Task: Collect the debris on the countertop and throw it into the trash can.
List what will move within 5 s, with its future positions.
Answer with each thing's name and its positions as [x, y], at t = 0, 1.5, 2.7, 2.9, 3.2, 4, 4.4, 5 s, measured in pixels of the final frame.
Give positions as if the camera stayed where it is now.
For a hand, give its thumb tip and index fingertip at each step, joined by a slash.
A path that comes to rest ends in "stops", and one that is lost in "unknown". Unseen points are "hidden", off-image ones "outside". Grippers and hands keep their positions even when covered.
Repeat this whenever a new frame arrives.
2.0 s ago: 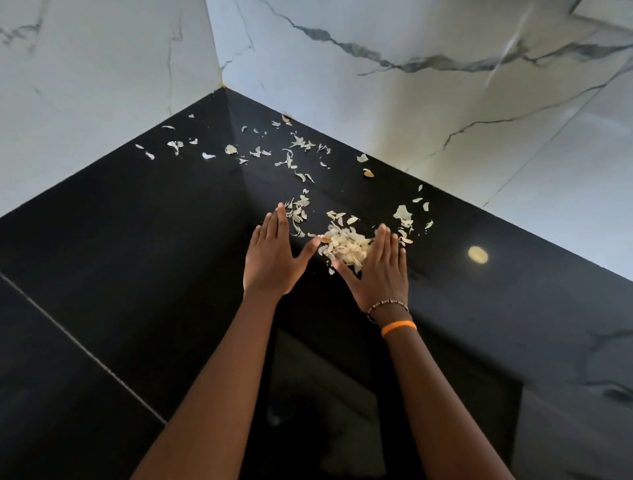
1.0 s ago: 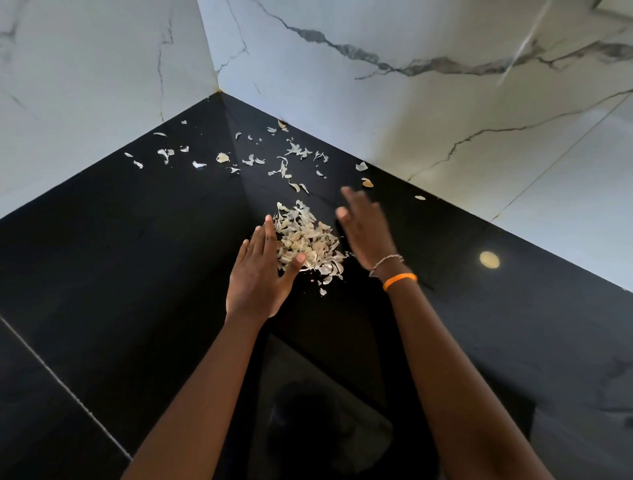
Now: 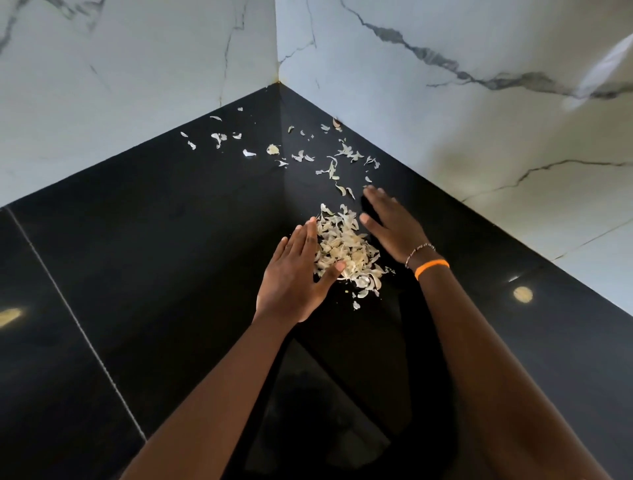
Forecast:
white garlic peels: [346, 251] [305, 247] [324, 256] [305, 250] [302, 247] [333, 251] [324, 252] [309, 248]
left hand: [343, 263]/[311, 216] [263, 210]/[235, 175] [262, 208]/[231, 173] [260, 206]/[223, 170] [247, 194]/[214, 166] [192, 177]/[156, 151] [187, 171]/[150, 148] [195, 178]/[156, 153]
right hand: [360, 212]/[368, 188] [302, 203]/[292, 183] [279, 132]/[284, 132] [258, 186]/[245, 181] [268, 168]/[255, 177] [224, 127]/[227, 121] [190, 131]/[185, 122] [208, 148]/[206, 147]

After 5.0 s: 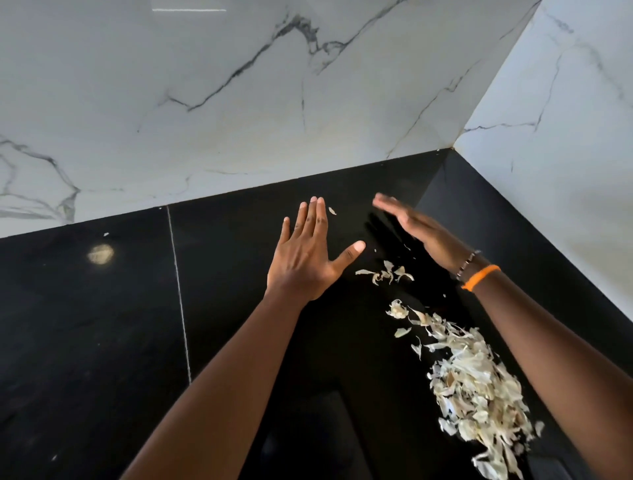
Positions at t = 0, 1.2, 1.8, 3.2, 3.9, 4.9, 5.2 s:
white garlic peels: [477, 391] [452, 427] [448, 455] outside outside outside outside
left hand: [360, 246]/[321, 199] [448, 422]/[425, 335] [407, 465]/[371, 346] outside/[413, 384] outside outside/[349, 448] outside/[350, 449]
right hand: [389, 217]/[371, 206] [461, 383]/[428, 317] [418, 339]/[404, 295] outside/[426, 393] outside outside/[422, 412] [387, 425]/[388, 371]

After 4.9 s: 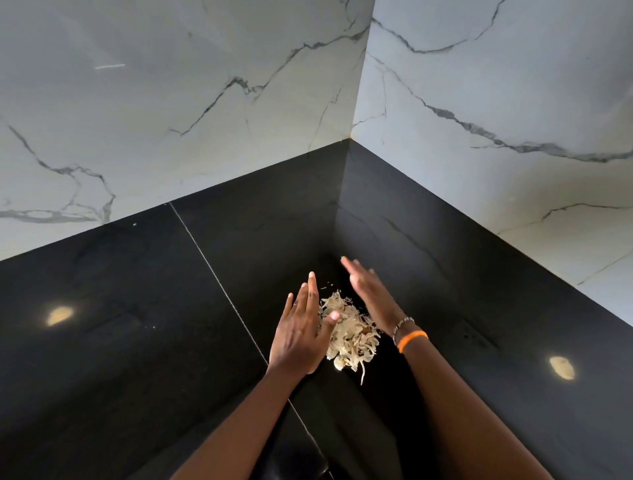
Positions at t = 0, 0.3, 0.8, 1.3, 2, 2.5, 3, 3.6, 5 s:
white garlic peels: [349, 335] [350, 334] [352, 336] [341, 338] [340, 327] [349, 330] [372, 415] outside outside
left hand: [337, 312]/[310, 272] [336, 310]/[310, 273] [346, 326]/[321, 279] [326, 326]/[306, 273] [322, 330]/[323, 303] [331, 327]/[327, 319] [352, 420]/[348, 394] outside outside
right hand: [348, 273]/[345, 258] [331, 273]/[328, 253] [393, 321]/[387, 321] [356, 354]/[388, 305] [356, 336]/[361, 315] [373, 339]/[375, 333] [407, 441]/[407, 414] outside outside

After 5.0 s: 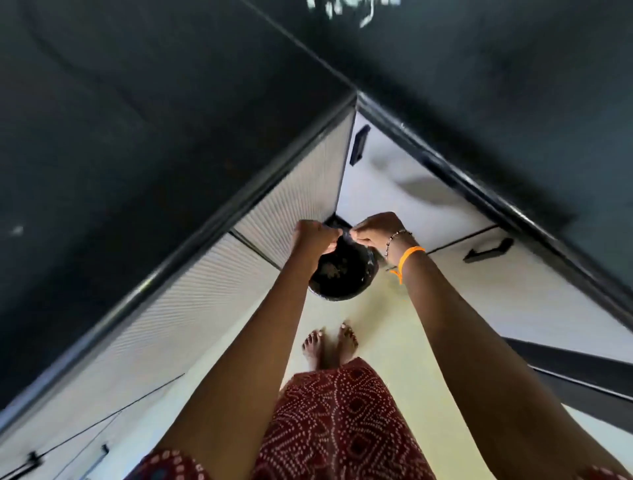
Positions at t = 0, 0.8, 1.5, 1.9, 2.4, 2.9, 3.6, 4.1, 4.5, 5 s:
white garlic peels: [333, 269] [333, 269] outside outside outside outside outside outside outside [384, 162]
left hand: [341, 235]/[336, 238] outside unknown
right hand: [354, 236]/[355, 231] [383, 52]/[427, 11] [302, 29]/outside outside [355, 17]/outside [352, 25]/outside outside outside [389, 9]/outside [382, 182]/[382, 175]

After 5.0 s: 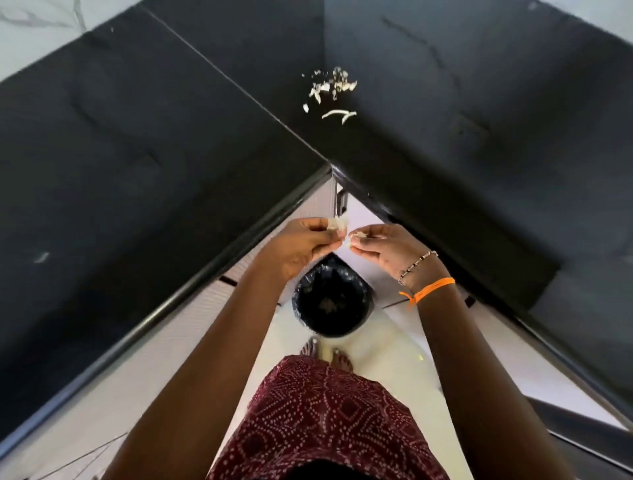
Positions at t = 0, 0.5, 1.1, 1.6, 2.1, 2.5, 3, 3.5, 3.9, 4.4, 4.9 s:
white garlic peels: [345, 231] [331, 287] [329, 88] [329, 88] [329, 88] [329, 88] [339, 74] [323, 82] [318, 78] [319, 84] [287, 73]
left hand: [340, 235]/[342, 227] [325, 298]/[324, 293] [319, 301]/[326, 300] [328, 293]/[324, 295] [320, 201]/[331, 213] [263, 87]/[296, 109] [256, 61]/[281, 81] [273, 54]/[285, 52] [271, 51]/[285, 51] [257, 59]/[292, 50] [277, 53]/[306, 41]
right hand: [351, 242]/[349, 237] [341, 297]/[341, 291] [338, 298]/[337, 297] [333, 288]/[332, 287] [339, 207]/[330, 204] [311, 166]/[303, 151] [307, 102]/[305, 71] [306, 93]/[343, 58] [312, 94]/[304, 59] [323, 72]/[320, 69] [282, 51]/[278, 47]

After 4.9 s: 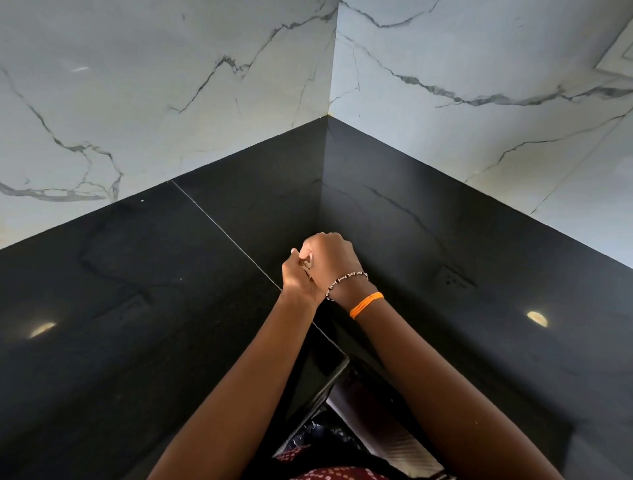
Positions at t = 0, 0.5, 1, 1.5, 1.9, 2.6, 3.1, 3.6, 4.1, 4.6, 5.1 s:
white garlic peels: [307, 263] [296, 276] [296, 274] [279, 274] [284, 276] [293, 272] [300, 270] [289, 269] [275, 273] stops
left hand: [299, 249]/[326, 242] [284, 253]/[308, 244] [286, 252]/[308, 242] [268, 254]/[290, 242] [274, 255]/[295, 244] [281, 252]/[305, 240] [287, 249]/[313, 239] [279, 249]/[305, 234] [263, 253]/[286, 236] stops
right hand: [307, 254]/[302, 247] [339, 265]/[365, 246] [335, 280]/[364, 251] [318, 250]/[332, 227] [320, 283]/[316, 255] [326, 260]/[323, 259] [306, 252]/[292, 253] [342, 263]/[345, 251] [295, 273]/[327, 244] [309, 288]/[303, 260] [299, 287]/[324, 252]

